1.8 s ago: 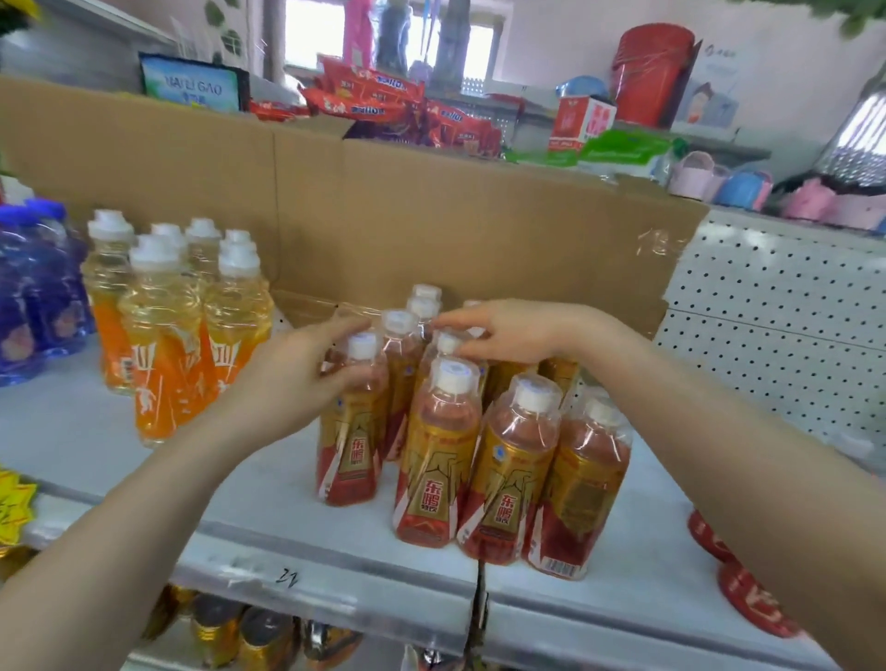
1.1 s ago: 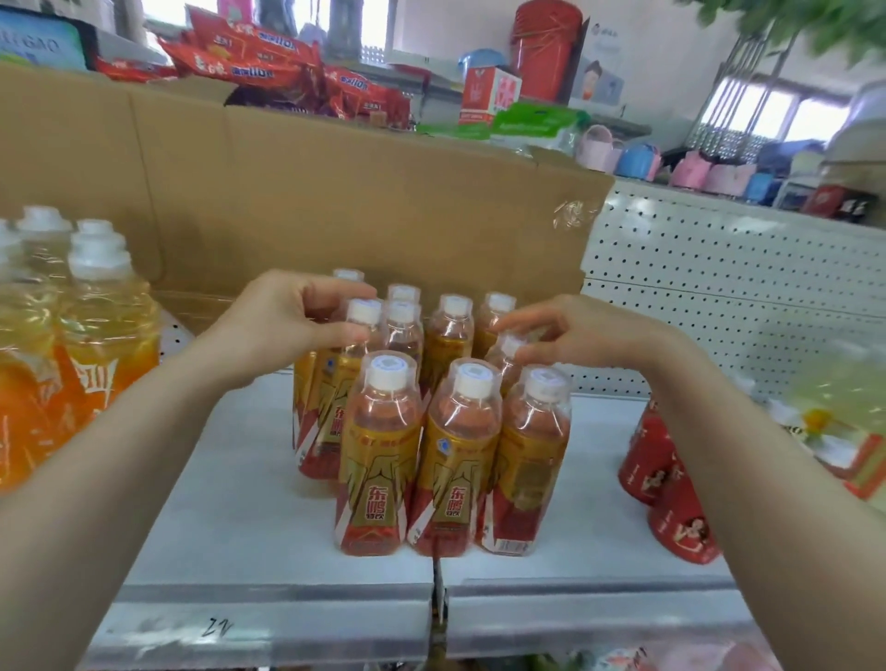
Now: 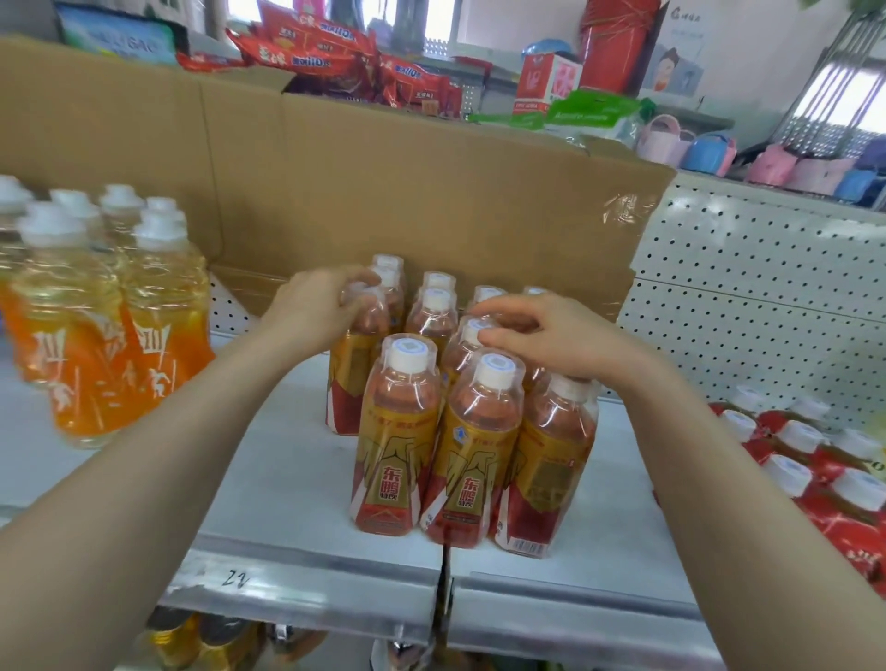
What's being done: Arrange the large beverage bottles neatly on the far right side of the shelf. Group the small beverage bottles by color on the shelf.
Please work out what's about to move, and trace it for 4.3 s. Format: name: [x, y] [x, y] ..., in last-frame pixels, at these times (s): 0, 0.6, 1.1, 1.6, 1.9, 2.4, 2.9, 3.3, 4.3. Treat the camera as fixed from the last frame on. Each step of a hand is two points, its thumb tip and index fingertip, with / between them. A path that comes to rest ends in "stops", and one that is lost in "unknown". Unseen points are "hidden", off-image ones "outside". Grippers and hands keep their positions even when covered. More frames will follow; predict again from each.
gold and red drink bottle: [465, 357] [478, 353] [483, 346] stops
gold and red drink bottle: [354, 367] [431, 346] [413, 332] stops
gold and red drink bottle: [433, 322] [433, 322] [441, 325] [431, 325] [423, 314] [427, 313] [423, 307] stops
gold and red drink bottle: [534, 295] [534, 295] [534, 295] [534, 295] [534, 295] [532, 318] [537, 327] stops
gold and red drink bottle: [438, 284] [438, 284] [438, 284] [438, 284] [438, 284] [438, 284] [438, 295] [484, 294] [538, 294]
gold and red drink bottle: [385, 286] [385, 286] [385, 286] [385, 286] [385, 286] [385, 286] [385, 290] [382, 303] [489, 213]
left hand: [374, 296]/[378, 278] [420, 329]/[428, 309] [436, 297]/[449, 276] [432, 308]/[448, 283] [421, 304]/[438, 279] [405, 308]/[427, 281] [394, 268]/[398, 239] [390, 278]/[389, 263] [481, 181]/[492, 154]
right hand: [478, 333]/[464, 309] [495, 331]/[477, 312] [482, 290]/[483, 278] [472, 309]/[478, 311] [491, 271]/[487, 270] [517, 318]/[510, 311] [438, 292]/[422, 270] [484, 300]/[474, 282] [485, 248]/[495, 192]

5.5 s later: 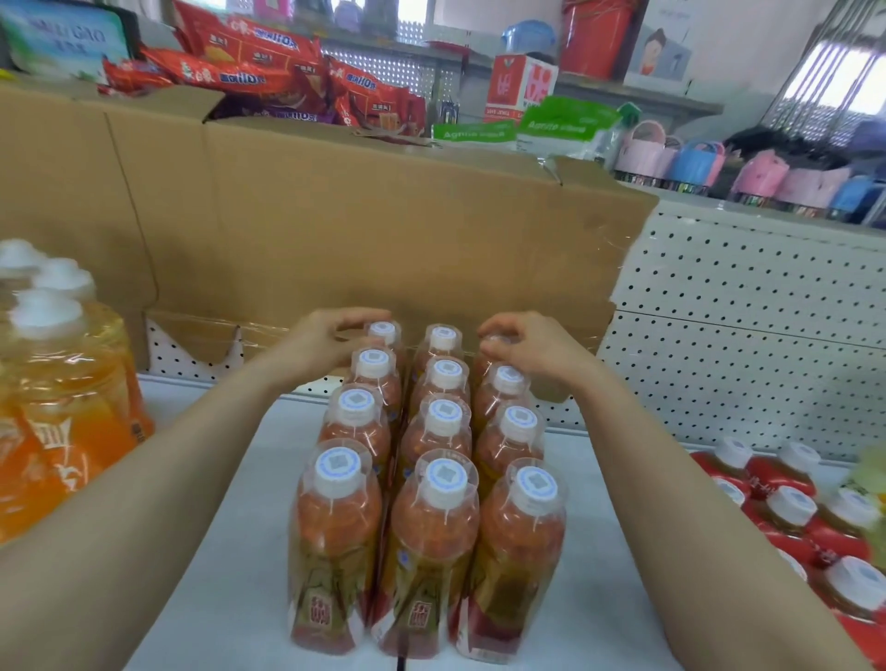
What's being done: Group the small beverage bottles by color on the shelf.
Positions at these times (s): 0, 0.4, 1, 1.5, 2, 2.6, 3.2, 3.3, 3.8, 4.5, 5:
gold and red drink bottle: [512, 564] [512, 564] [509, 568] [503, 577] [502, 573] [487, 584] stops
orange sports drink bottle: [69, 401] [69, 401] [69, 401] [69, 401] [69, 401] [69, 401] [72, 428] [49, 451] [34, 481] outside outside
left hand: [381, 342]/[390, 314] [326, 350]/[334, 335] [347, 588]/[321, 482] [337, 591]/[305, 484] [359, 612]/[294, 498] outside outside outside outside outside outside
right hand: [480, 342]/[475, 333] [520, 337]/[531, 333] [493, 537]/[547, 494] [513, 558]/[551, 471] [476, 558]/[564, 468] [156, 415]/[154, 355] outside/[90, 341] outside/[52, 364] outside/[14, 384] outside outside

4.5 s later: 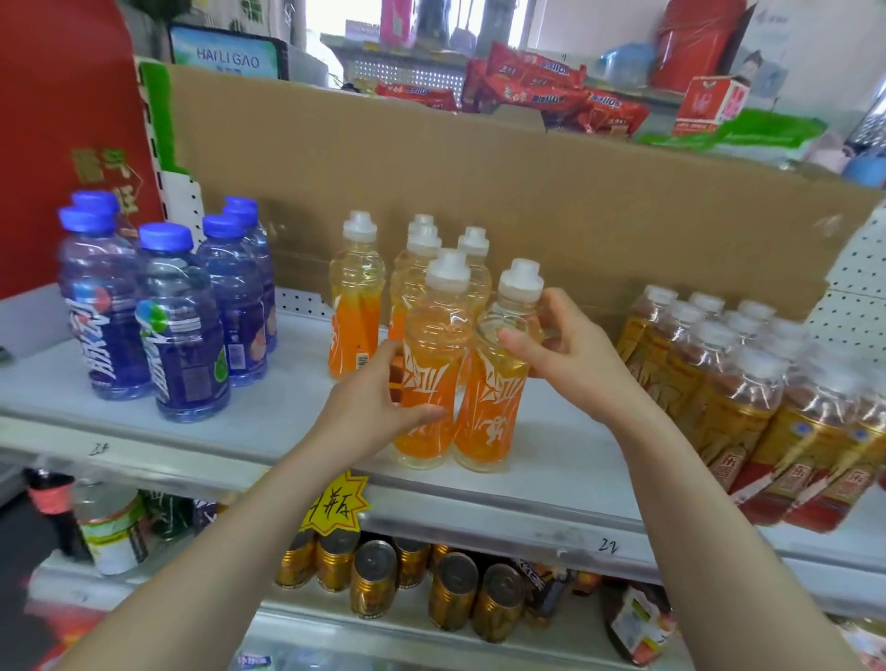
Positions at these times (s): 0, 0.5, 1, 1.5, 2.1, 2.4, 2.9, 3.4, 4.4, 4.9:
orange sports drink bottle: [432, 362] [355, 345] [354, 346] [354, 346] [354, 346] [354, 346] [358, 340] [408, 343] [404, 337] [409, 329]
orange sports drink bottle: [497, 368] [422, 348] [422, 349] [422, 349] [422, 349] [422, 349] [438, 349] [469, 351] [466, 347] [467, 343]
orange sports drink bottle: [356, 297] [356, 297] [356, 297] [357, 241] [408, 290] [420, 294] stops
orange sports drink bottle: [414, 277] [414, 277] [414, 277] [413, 265] [467, 308] [469, 304] [467, 256] stops
left hand: [449, 405]/[414, 339] [372, 383]/[339, 334] [320, 267]/[319, 247] [367, 231]/[354, 211] [412, 269]/[427, 246] [388, 249]/[394, 233] [367, 356]/[350, 276] [421, 354]/[398, 275] [413, 313]/[397, 261] [209, 241]/[208, 193]
right hand: [500, 328]/[512, 302] [413, 307]/[435, 273] [450, 293]/[472, 262] [420, 241]/[429, 239] [456, 255]/[472, 266] [467, 245]/[485, 239] [420, 296]/[460, 239] [456, 300]/[493, 250] [468, 274]/[481, 257] [436, 187]/[450, 189]

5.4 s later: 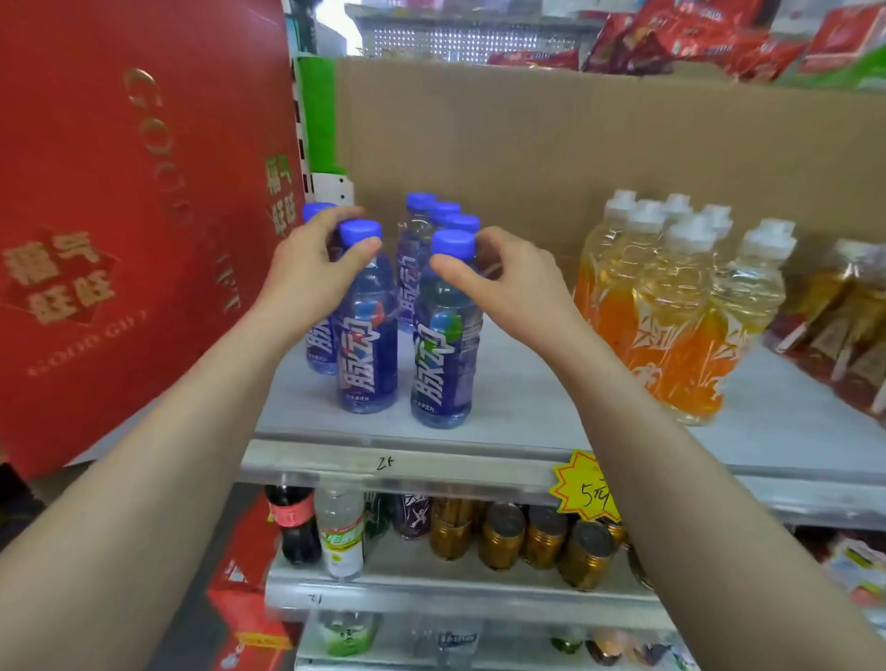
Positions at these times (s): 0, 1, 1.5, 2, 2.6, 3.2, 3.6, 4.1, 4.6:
blue bottle with peach label: [365, 321] [355, 334] [355, 334] [355, 334] [355, 334] [355, 334] [355, 328] [336, 315] [336, 313]
blue bottle with lime label: [446, 332] [428, 333] [428, 333] [428, 333] [428, 333] [428, 333] [427, 330] [403, 319] [401, 318]
blue drink bottle: [323, 325] [317, 287] [346, 235] [343, 223] stops
blue drink bottle: [464, 232] [464, 232] [399, 214] [403, 229] stops
blue drink bottle: [443, 217] [443, 217] [443, 217] [444, 232] [416, 220] [400, 209] stops
blue drink bottle: [414, 256] [414, 256] [414, 256] [414, 256] [373, 236] [350, 205] stops
left hand: [384, 242]/[365, 216] [326, 200]/[312, 171] [361, 229]/[372, 222] [407, 185]/[415, 163] [362, 220]/[372, 202] [278, 197]/[294, 189] [390, 373]/[339, 295] [364, 353]/[326, 288] [360, 352]/[327, 287]
right hand: [435, 259]/[456, 263] [462, 209]/[468, 210] [402, 225]/[409, 229] [434, 215]/[435, 208] [411, 210]/[414, 204] [460, 200]/[451, 201] [413, 332]/[439, 282] [381, 309]/[423, 275] [379, 315]/[425, 277]

